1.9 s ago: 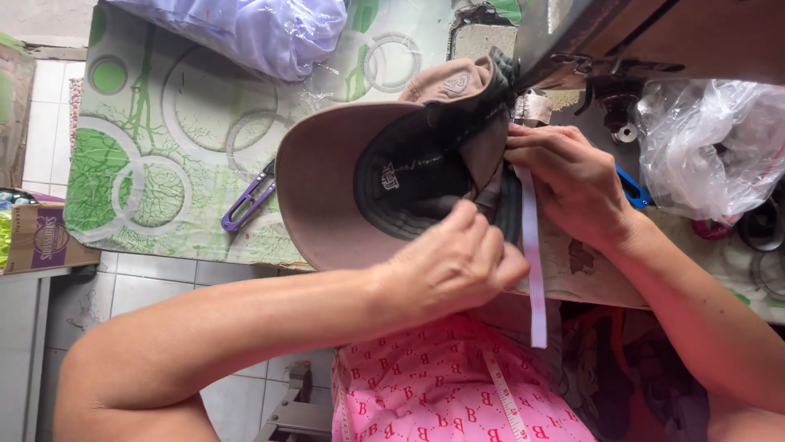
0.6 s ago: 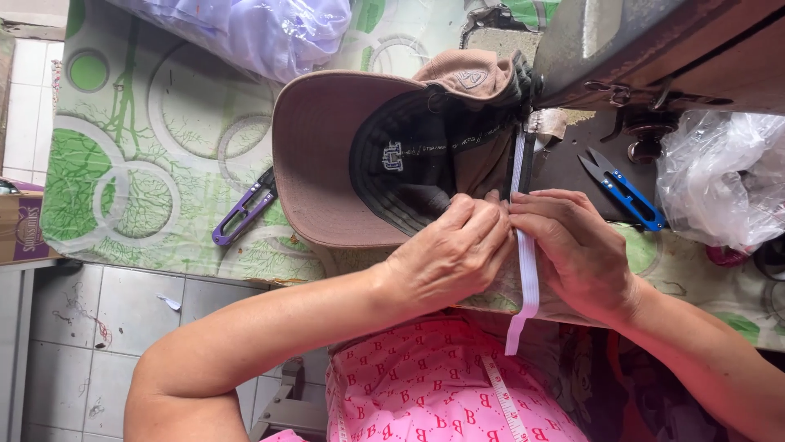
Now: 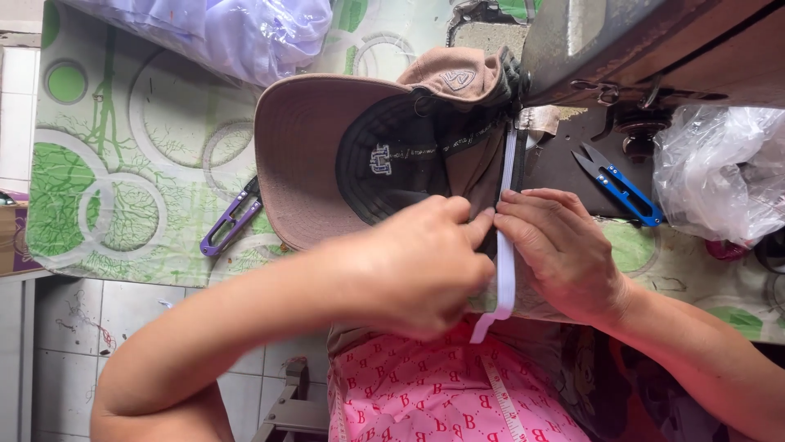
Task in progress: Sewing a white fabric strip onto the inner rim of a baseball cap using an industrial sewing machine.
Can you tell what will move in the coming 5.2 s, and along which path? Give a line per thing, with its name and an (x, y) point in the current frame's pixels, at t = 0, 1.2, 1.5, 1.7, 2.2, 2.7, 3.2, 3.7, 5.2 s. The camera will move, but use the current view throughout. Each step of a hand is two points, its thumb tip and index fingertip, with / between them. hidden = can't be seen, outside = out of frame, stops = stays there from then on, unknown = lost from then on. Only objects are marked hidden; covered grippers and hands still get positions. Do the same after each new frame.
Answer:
brown baseball cap: (390, 150) (384, 143) (385, 141) (384, 138) (386, 125) (382, 124) (386, 133) (390, 175) (442, 252)
left hand: (456, 300)/(456, 283) (493, 173)/(479, 168) (496, 168)/(478, 162) (495, 166)/(478, 157) (492, 152)/(475, 141) (476, 168)/(463, 166) (413, 240)/(429, 207) (446, 259)/(443, 261) (454, 182)/(426, 161)
right hand: (515, 231)/(496, 218) (503, 233)/(491, 219) (507, 226)/(493, 213) (507, 219)/(494, 209) (510, 201)/(494, 192) (509, 192)/(492, 186) (508, 194)/(491, 190) (505, 197)/(485, 194) (511, 242)/(490, 222)

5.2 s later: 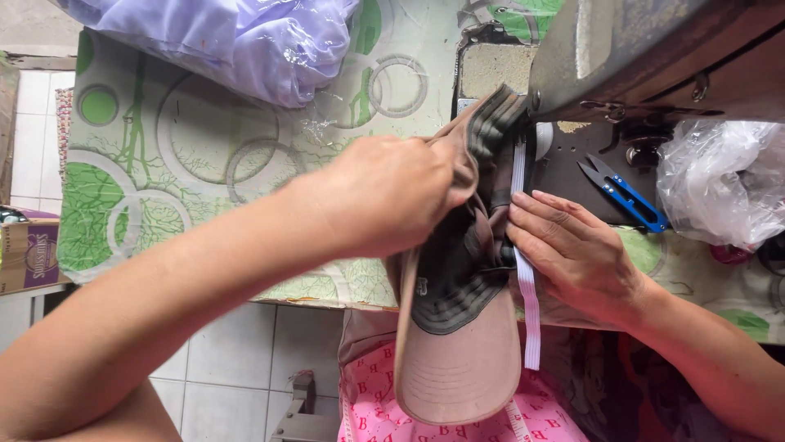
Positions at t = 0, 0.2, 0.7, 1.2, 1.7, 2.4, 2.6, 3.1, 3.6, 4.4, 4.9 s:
brown baseball cap: (460, 258) (455, 262) (455, 249) (458, 239) (458, 238) (460, 235) (459, 236) (457, 235) (456, 231) (450, 217) (440, 196)
white fabric strip: (521, 255) (523, 262) (523, 252) (563, 221) (515, 237) (516, 233) (515, 230) (513, 226) (516, 232) (521, 239) (529, 236)
left hand: (471, 191)/(442, 172) (540, 231)/(505, 206) (516, 235)/(484, 207) (520, 251)/(487, 209) (517, 245)/(469, 216) (519, 233)/(482, 207) (519, 239)/(494, 205) (526, 241)/(483, 210) (532, 233)/(481, 201) (522, 210)/(483, 181) (477, 226)/(470, 233)
right hand: (526, 247)/(505, 228) (520, 247)/(503, 227) (517, 241)/(511, 227) (535, 223)/(534, 204) (516, 270)/(507, 238) (521, 283)/(510, 248) (521, 270)/(511, 247) (520, 263)/(512, 250) (516, 258)/(514, 237) (519, 224)/(507, 207) (518, 225)/(510, 206)

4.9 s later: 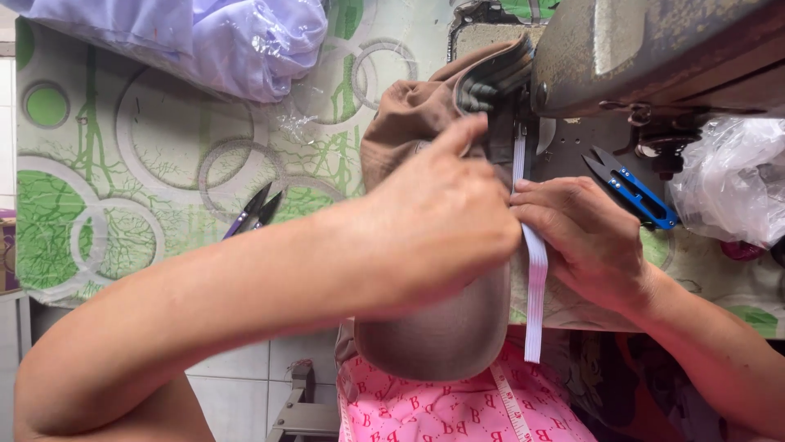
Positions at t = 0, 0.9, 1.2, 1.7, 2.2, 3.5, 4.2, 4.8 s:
brown baseball cap: (435, 203) (432, 205) (432, 205) (438, 188) (464, 211) (528, 255) (555, 250) (417, 216)
white fabric strip: (534, 246) (537, 261) (540, 261) (538, 272) (545, 289) hidden hidden (512, 276)
left hand: (477, 236)/(469, 242) (485, 288)/(468, 241) (472, 260)/(461, 229) (492, 259)/(503, 256) (510, 326)/(490, 308) (472, 395)/(488, 393) (672, 426)/(734, 292) (451, 161)/(438, 184)
right hand: (522, 233)/(512, 212) (519, 232)/(511, 225) (524, 233)/(513, 225) (521, 238)/(512, 229) (528, 255)/(512, 242) (543, 249)/(528, 251) (548, 290)/(543, 291) (505, 261)/(491, 240)

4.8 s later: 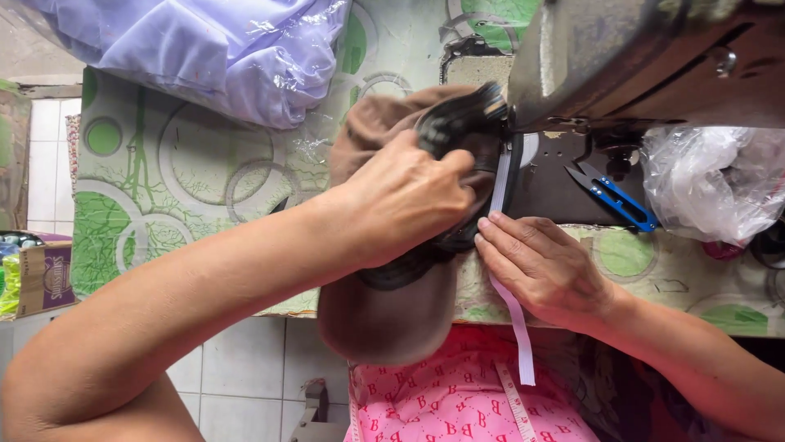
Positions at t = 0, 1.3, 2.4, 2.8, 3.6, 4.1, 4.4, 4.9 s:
brown baseball cap: (411, 221) (428, 242) (434, 245) (432, 239) (430, 231) (431, 218) (433, 211) (433, 203)
white fabric strip: (497, 273) (526, 230) (506, 244) (504, 238) (508, 239) (514, 237) (519, 234) (526, 226)
left hand: (438, 172)/(428, 193) (478, 215)/(471, 221) (480, 213)/(473, 220) (477, 212)/(466, 225) (479, 195)/(479, 197) (477, 186)/(479, 186) (475, 184)/(484, 178) (476, 182)/(458, 190)
right hand: (489, 259)/(477, 241) (558, 226)/(513, 226) (510, 272)/(497, 256) (509, 273)/(496, 254) (508, 252)/(495, 234) (509, 236)/(496, 223) (512, 224)/(496, 216) (518, 204)/(498, 205)

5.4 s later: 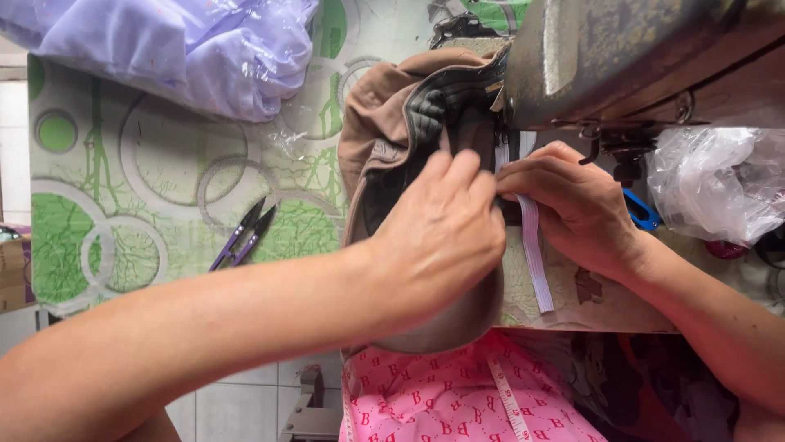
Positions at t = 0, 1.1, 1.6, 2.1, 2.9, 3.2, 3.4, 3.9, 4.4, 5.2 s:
brown baseball cap: (423, 196) (417, 172) (422, 171) (419, 163) (431, 204) (429, 213) (430, 216) (427, 215) (424, 218) (432, 219)
white fabric strip: (530, 221) (506, 234) (511, 249) (515, 254) (527, 269) (530, 254) (529, 253) (533, 248) (542, 216) (516, 237)
left hand: (481, 222)/(471, 231) (482, 253)/(446, 219) (474, 244)/(448, 223) (476, 231)/(450, 223) (464, 180)/(454, 203) (447, 177)/(434, 185) (480, 231)/(480, 201) (478, 248)/(475, 207) (486, 261)/(484, 211) (485, 279)/(492, 216)
right hand: (532, 180)/(497, 188) (511, 207)/(503, 208) (509, 217)/(500, 216) (508, 223)/(496, 225) (522, 227)/(498, 223) (518, 223)/(498, 217) (516, 226)/(498, 214) (520, 224)/(499, 208) (532, 194)/(520, 195) (553, 273)/(522, 261)

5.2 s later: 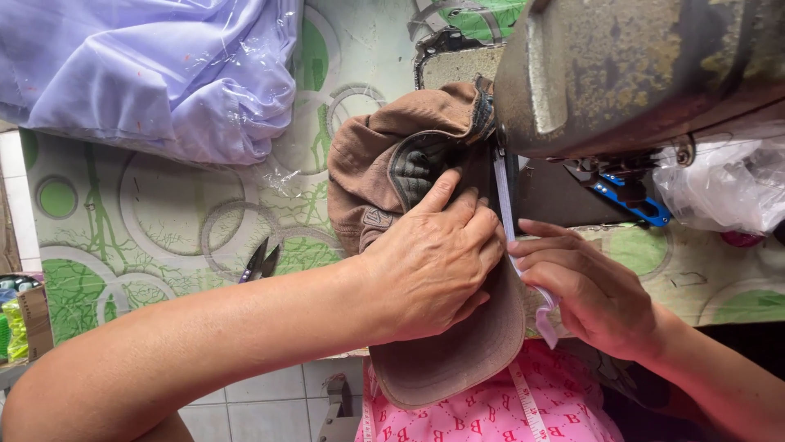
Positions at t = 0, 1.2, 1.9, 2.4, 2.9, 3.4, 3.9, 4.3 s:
brown baseball cap: (429, 243) (429, 243) (430, 241) (430, 241) (428, 240) (432, 232) (433, 225) (435, 221)
white fabric strip: (515, 255) (518, 260) (525, 267) (519, 271) (514, 271) (521, 266) (525, 253) (531, 246)
left hand: (490, 296)/(489, 233) (478, 271)/(489, 245) (480, 279)/(487, 248) (475, 286)/(480, 251) (476, 275)/(477, 246) (492, 219)/(477, 231) (496, 200)/(479, 221) (492, 192)/(479, 211)
right hand: (555, 290)/(523, 278) (543, 291)/(520, 271) (529, 283)/(520, 265) (539, 280)/(512, 268) (521, 284)/(503, 266) (531, 273)/(506, 256) (522, 256)/(506, 239) (524, 245)/(513, 231)

